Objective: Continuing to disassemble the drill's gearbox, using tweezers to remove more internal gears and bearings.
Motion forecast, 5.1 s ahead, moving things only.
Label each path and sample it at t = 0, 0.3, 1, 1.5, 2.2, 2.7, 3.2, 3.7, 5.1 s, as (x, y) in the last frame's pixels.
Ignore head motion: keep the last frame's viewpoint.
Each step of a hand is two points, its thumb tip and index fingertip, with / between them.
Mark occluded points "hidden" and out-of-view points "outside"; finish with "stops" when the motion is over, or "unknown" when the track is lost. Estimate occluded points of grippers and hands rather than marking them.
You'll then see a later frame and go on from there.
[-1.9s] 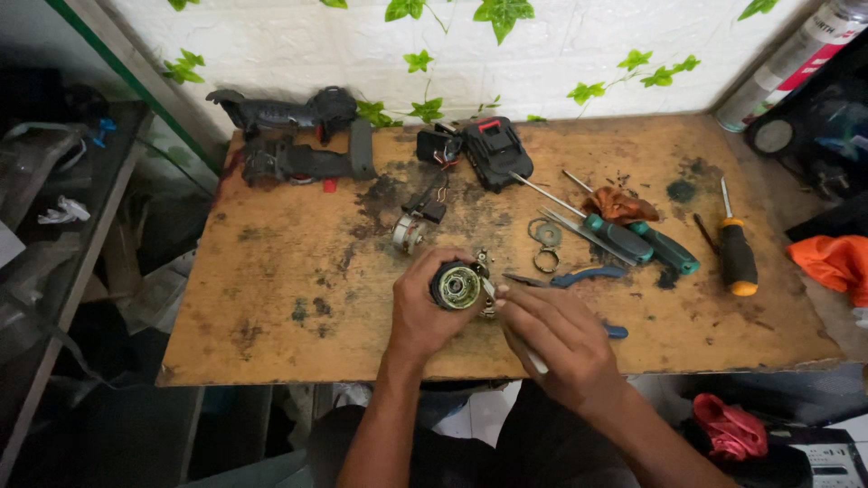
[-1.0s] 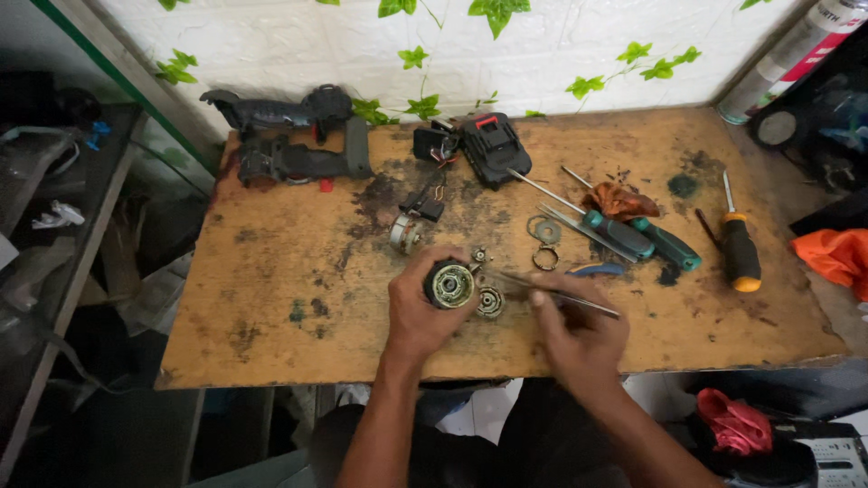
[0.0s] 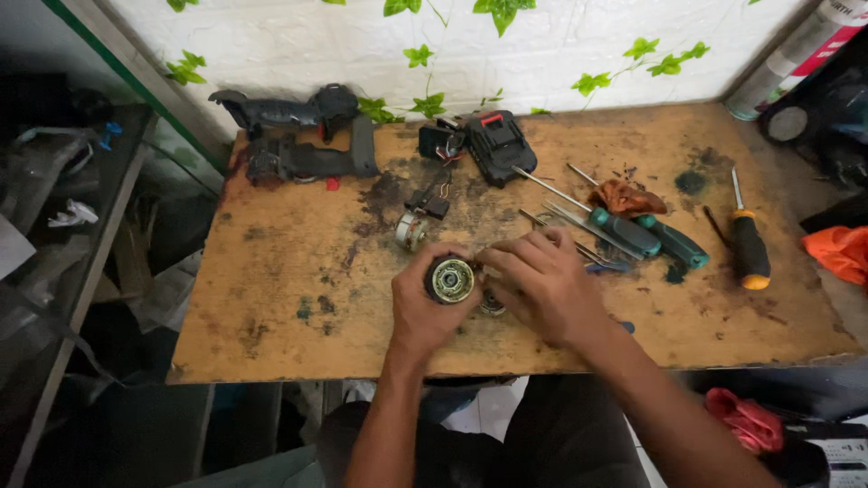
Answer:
small dark gear carrier: (479, 267) (479, 266) (466, 285) (464, 284) (462, 283) (464, 283) (464, 284) (464, 285) hidden
left hand: (481, 282)/(466, 257) (482, 281)/(466, 257) (499, 302)/(477, 263) (484, 299)/(477, 265) (490, 286)/(475, 262) (481, 295)/(477, 266) (483, 293)/(477, 264) (485, 281)/(479, 266) (482, 291)/(479, 267)
right hand: (484, 282)/(481, 260) (483, 277)/(480, 261) (474, 305)/(474, 288) (481, 294)/(475, 291) (488, 289)/(478, 282) (475, 295)/(475, 285) (472, 289)/(468, 282) (501, 299)/(477, 293) (466, 291)/(478, 295)

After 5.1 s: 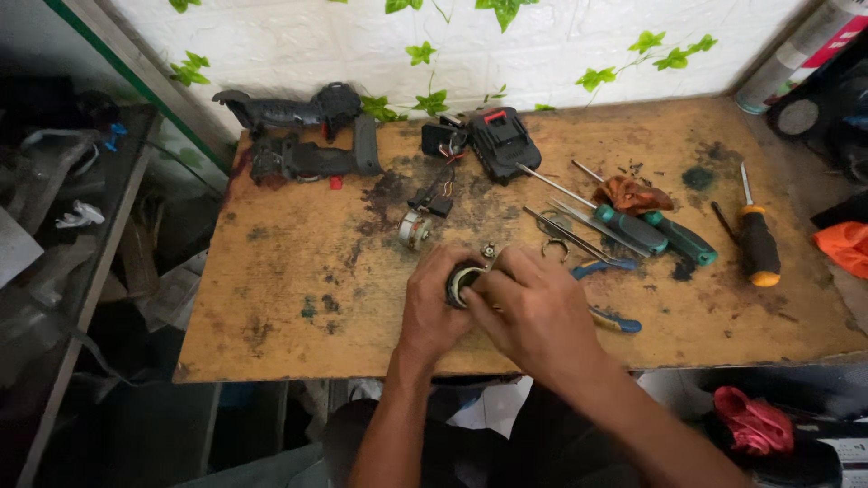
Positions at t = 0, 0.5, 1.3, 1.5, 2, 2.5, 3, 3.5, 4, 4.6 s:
round black gearbox housing: (464, 285) (463, 284) (463, 284) (463, 283) (462, 282) (466, 286) (551, 290) (591, 295) (588, 289) (584, 285)
small dark gear carrier: hidden (466, 285) hidden hidden hidden (466, 286) (551, 290) (591, 295) hidden hidden
left hand: (485, 291)/(483, 266) (483, 290)/(481, 265) (479, 290)/(484, 265) (485, 292)/(483, 265) (475, 293)/(482, 264) (497, 283)/(479, 261) (626, 287)/(600, 261) (681, 317)/(639, 280) (673, 312)/(645, 291) (676, 304)/(647, 285)
right hand: (469, 291)/(481, 295) (486, 293)/(480, 287) (480, 294)/(470, 288) (485, 292)/(465, 292) (479, 290)/(474, 280) (503, 273)/(502, 255) (588, 275)/(546, 240) (573, 249)/(555, 216) (575, 249)/(553, 224) (575, 253)/(549, 237)

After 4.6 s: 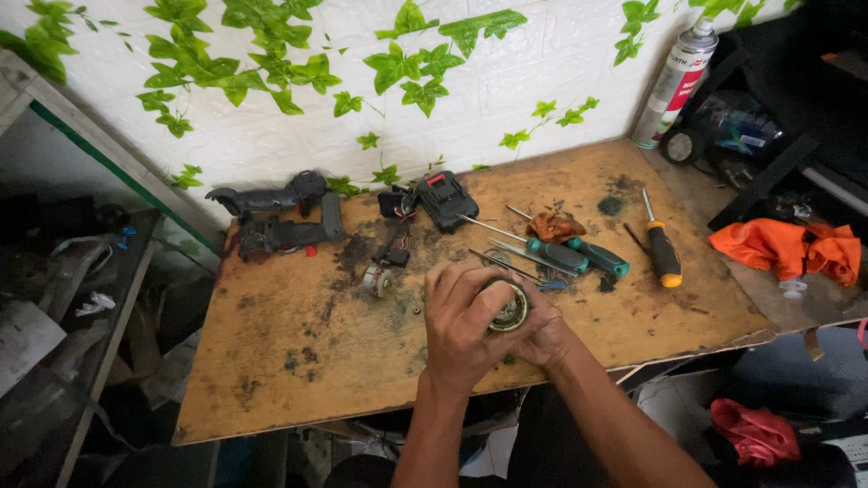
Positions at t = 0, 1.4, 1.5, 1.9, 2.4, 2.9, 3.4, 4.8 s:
left hand: (545, 303)/(514, 290) (549, 299)/(512, 302) (547, 299)/(510, 304) (545, 298)/(508, 301) (550, 297)/(507, 298) (548, 297)/(503, 305) (548, 289)/(507, 298) (544, 291)/(501, 296)

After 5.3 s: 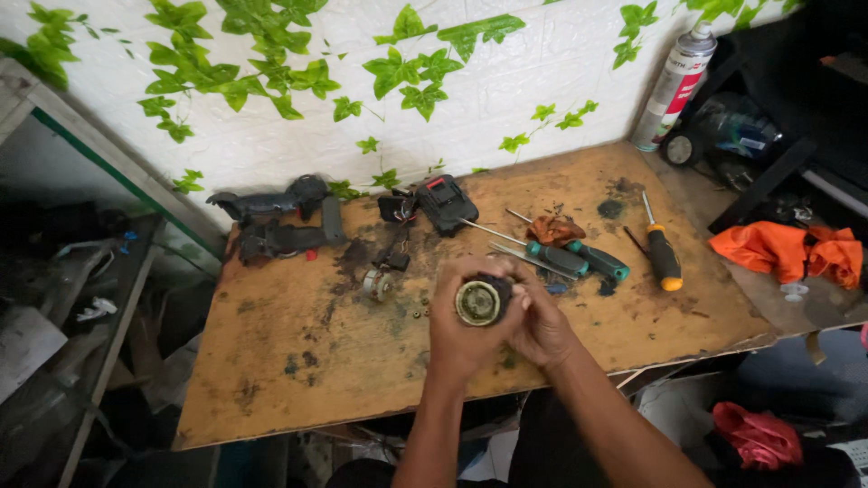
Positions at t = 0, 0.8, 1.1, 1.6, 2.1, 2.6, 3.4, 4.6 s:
left hand: (528, 297)/(497, 271) (529, 297)/(507, 284) (524, 294)/(502, 279) (527, 295)/(505, 280) (523, 296)/(501, 281) (519, 293)/(497, 281) (522, 294)/(502, 281) (497, 304)/(479, 291)
right hand: (517, 285)/(498, 263) (522, 282)/(492, 277) (515, 282)/(485, 279) (524, 277)/(493, 276) (516, 285)/(487, 284) (516, 275)/(486, 255) (507, 280)/(475, 269) (511, 264)/(473, 264)

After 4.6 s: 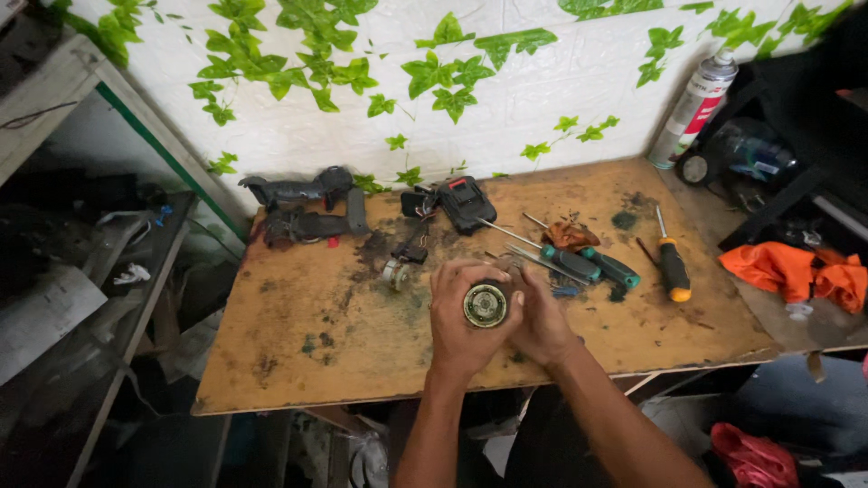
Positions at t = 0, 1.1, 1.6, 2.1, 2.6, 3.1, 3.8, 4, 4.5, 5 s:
round black gearbox housing: (486, 304) (389, 304) (372, 303) (392, 309) (417, 326) (417, 323) (414, 314) stops
long metal tweezers: (498, 259) (498, 259) (498, 259) (498, 259) (498, 259) (498, 259) (498, 259) (504, 265) (532, 217) (449, 322)
small dark gear carrier: (484, 305) (389, 304) (372, 303) (392, 309) (416, 326) (417, 323) (413, 314) stops
left hand: (516, 294)/(501, 279) (413, 294)/(396, 280) (394, 291)/(376, 283) (414, 294)/(397, 286) (446, 314)/(421, 298) (443, 315)/(419, 298) (444, 309)/(417, 290) (442, 305)/(417, 288) (445, 306)/(418, 288) (437, 310)/(417, 286)
right hand: (525, 264)/(488, 262) (524, 268)/(510, 260) (490, 273)/(495, 276) (446, 316)/(446, 294) (435, 315)/(419, 283) (440, 310)/(420, 285) (537, 271)/(536, 268) (526, 283)/(533, 271) (529, 266)/(544, 233) (440, 331)/(447, 320)

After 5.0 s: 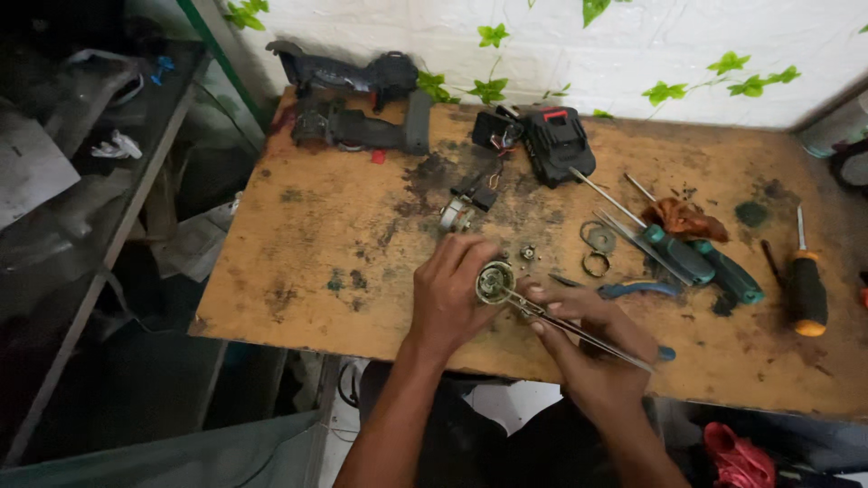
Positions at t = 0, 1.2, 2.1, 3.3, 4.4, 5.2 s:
long metal tweezers: (579, 332) (577, 324) (591, 322) (639, 284) (635, 279) (657, 295)
small dark gear carrier: (492, 283) (495, 284) (506, 286) (558, 257) (566, 256) (582, 268)
left hand: (517, 281)/(502, 248) (516, 283)/(501, 251) (524, 282)/(500, 252) (532, 282)/(499, 253) stops
right hand: (535, 321)/(552, 313) (533, 315)/(547, 311) (561, 316)/(585, 316) (615, 280)/(632, 281) (591, 270)/(601, 266) (609, 288)/(620, 282)

